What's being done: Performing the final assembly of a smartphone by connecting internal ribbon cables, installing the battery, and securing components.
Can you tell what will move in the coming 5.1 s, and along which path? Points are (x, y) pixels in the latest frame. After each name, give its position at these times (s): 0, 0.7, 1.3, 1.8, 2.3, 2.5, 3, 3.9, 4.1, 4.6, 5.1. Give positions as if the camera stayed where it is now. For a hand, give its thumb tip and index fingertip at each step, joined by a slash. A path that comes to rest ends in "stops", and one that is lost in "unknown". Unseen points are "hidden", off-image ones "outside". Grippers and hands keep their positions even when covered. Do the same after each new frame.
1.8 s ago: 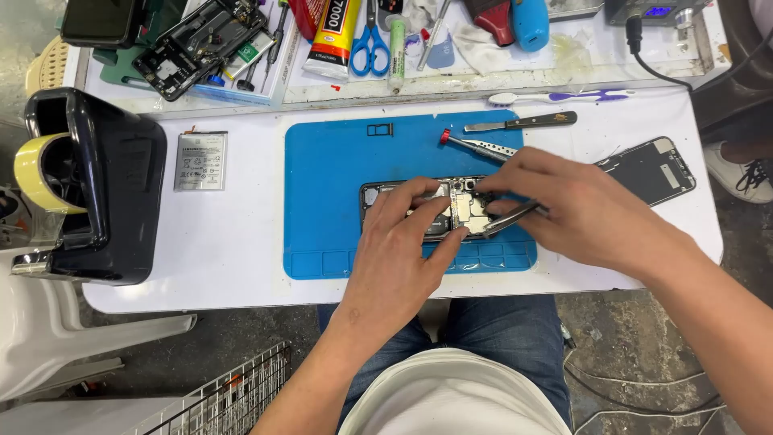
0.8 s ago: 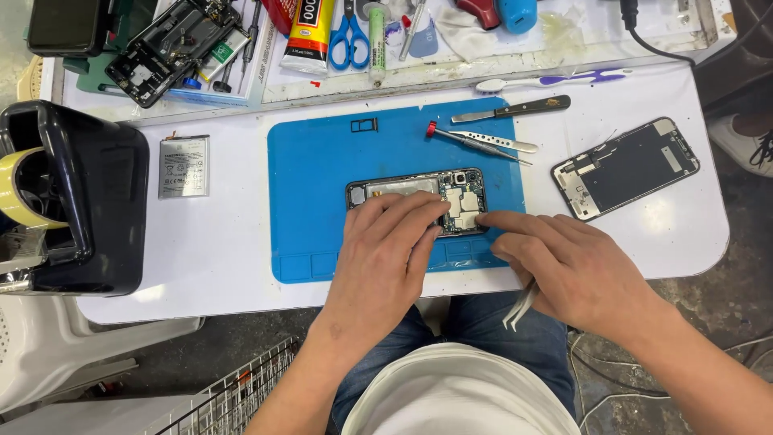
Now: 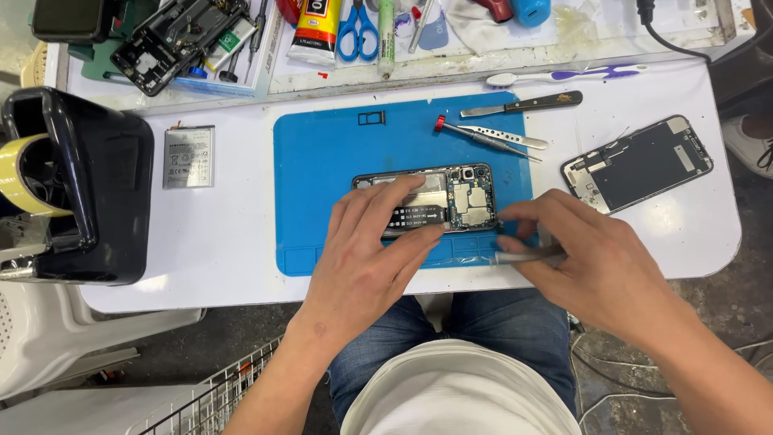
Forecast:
opened smartphone body: (424, 202) (422, 201) (422, 201) (423, 201) (425, 201) (425, 201) (424, 201) (432, 203) (435, 202) (438, 204) (441, 205)
curved metal tweezers: (534, 254) (493, 226) (493, 230) (513, 243) (515, 247) (512, 248) (582, 228) (595, 232) (590, 236) (591, 239) (588, 242)
left hand: (432, 237)/(440, 228) (428, 233)/(439, 231) (424, 231)/(445, 228) (444, 245)/(444, 233) (443, 244)/(446, 232) (440, 244)/(446, 234) (455, 236)/(486, 220) (510, 233)/(512, 233) (485, 217)/(478, 205) (456, 175)/(495, 191) (494, 201)/(495, 202)
right hand: (510, 249)/(504, 220) (496, 232)/(490, 219) (499, 235)/(490, 222) (505, 244)/(485, 208) (509, 239)/(491, 214) (507, 241)/(489, 215) (576, 223)/(546, 197) (586, 236)/(579, 225) stops

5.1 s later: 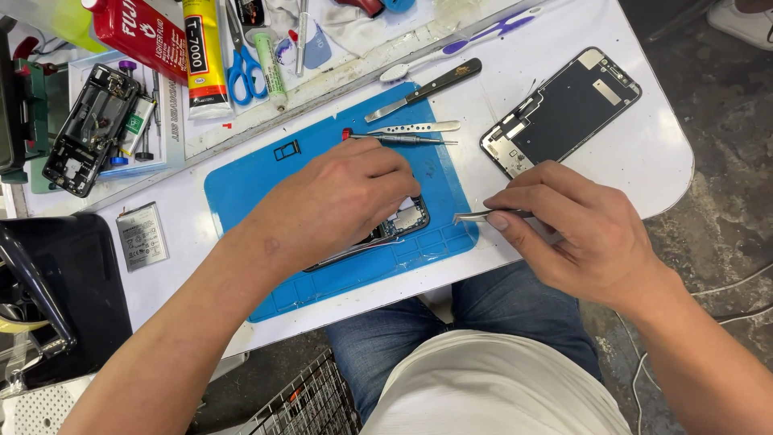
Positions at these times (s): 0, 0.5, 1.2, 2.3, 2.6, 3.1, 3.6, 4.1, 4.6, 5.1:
opened smartphone body: (356, 217) (363, 215) (361, 217) (350, 214) (349, 217) (334, 220) (332, 218) (336, 214) stops
curved metal tweezers: (505, 215) (509, 212) (508, 215) (467, 179) (469, 176) (461, 191) (432, 203) (425, 207) (432, 212) (424, 212)
left hand: (408, 198)/(410, 198) (402, 179)/(394, 202) (395, 201)/(410, 200) (417, 226)/(398, 188) (415, 227)/(404, 199) (351, 246)/(335, 207) (359, 252)/(349, 250) (338, 250)/(337, 253) (361, 237)/(367, 243) (360, 239)/(373, 239)
right hand: (501, 213)/(495, 202) (502, 213)/(498, 199) (503, 213)/(497, 201) (469, 193)/(466, 178) (474, 191)/(470, 174) (463, 204)/(466, 187) (433, 209)/(421, 192) (424, 213)/(420, 199) (433, 215)/(430, 207) (427, 212)/(423, 209)

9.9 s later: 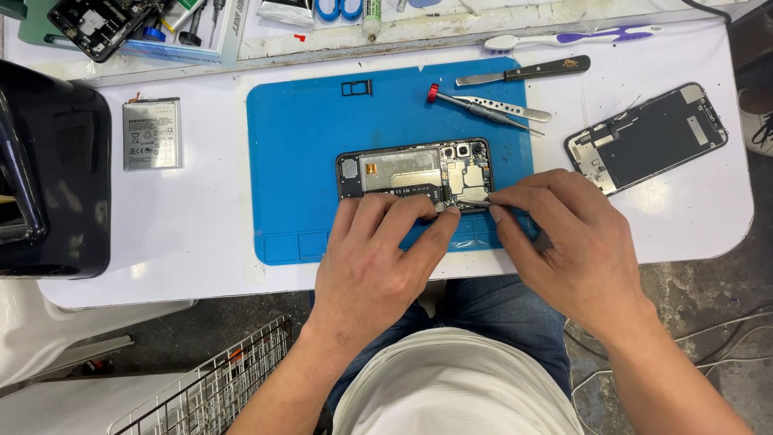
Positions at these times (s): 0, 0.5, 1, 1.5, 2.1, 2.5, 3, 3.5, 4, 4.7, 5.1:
curved metal tweezers: (498, 204) (498, 204) (497, 204) (490, 207) (513, 206) (514, 206) (518, 206) (511, 210) stops
left hand: (433, 213)/(453, 215) (439, 215)/(452, 215) (441, 213)/(452, 213) (443, 217)/(451, 212) (448, 222)/(432, 211) (445, 223)/(431, 216) (456, 219)/(447, 215) (459, 213)/(455, 215) (455, 211)/(460, 217) (458, 215)/(465, 218) (460, 219)/(465, 213)
right hand: (502, 207)/(497, 200) (501, 208)/(496, 199) (500, 210)/(498, 203) (503, 213)/(494, 204) (510, 208)/(509, 199) (510, 210)/(512, 197) (514, 208)/(516, 198) (510, 212)/(514, 207) stops

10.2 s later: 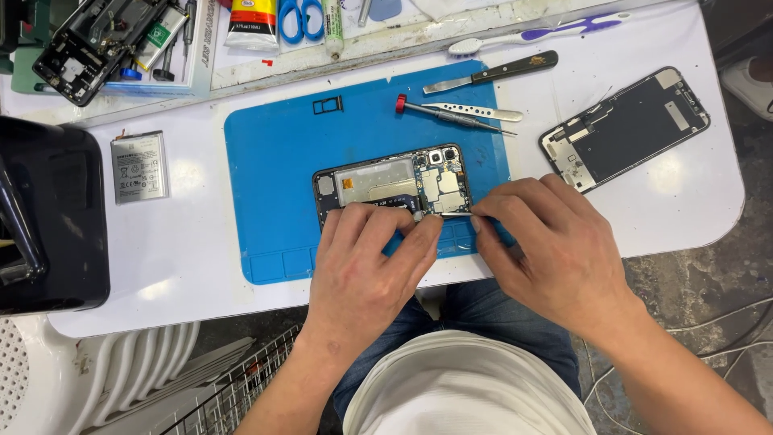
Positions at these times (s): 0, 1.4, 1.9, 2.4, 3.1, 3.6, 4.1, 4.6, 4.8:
opened smartphone body: (391, 192) (364, 201) (349, 202) (353, 200) (349, 203) (350, 213) (328, 238) (299, 280) (314, 275)
curved metal tweezers: (472, 214) (500, 189) (488, 202) (487, 198) (493, 188) (422, 155) (360, 127) (393, 155) (388, 143)
black SIM card tray: (327, 105) (327, 105) (327, 105) (327, 105) (327, 105) (327, 105) (330, 112) (374, 144) (432, 152)
left hand: (425, 218)/(430, 226) (364, 235)/(327, 177) (359, 230)/(323, 180) (361, 230)/(323, 181) (356, 235)/(322, 180) (355, 245)/(289, 163) (323, 287)/(277, 211) (350, 318)/(184, 226) (379, 314)/(216, 212)
right hand: (482, 215)/(482, 215) (458, 193)/(468, 187) (451, 207)/(468, 196) (454, 203)/(471, 194) (449, 193)/(467, 174) (325, 125)/(330, 106) (327, 136)/(324, 124) (366, 165)/(356, 160) (429, 168)/(423, 151)

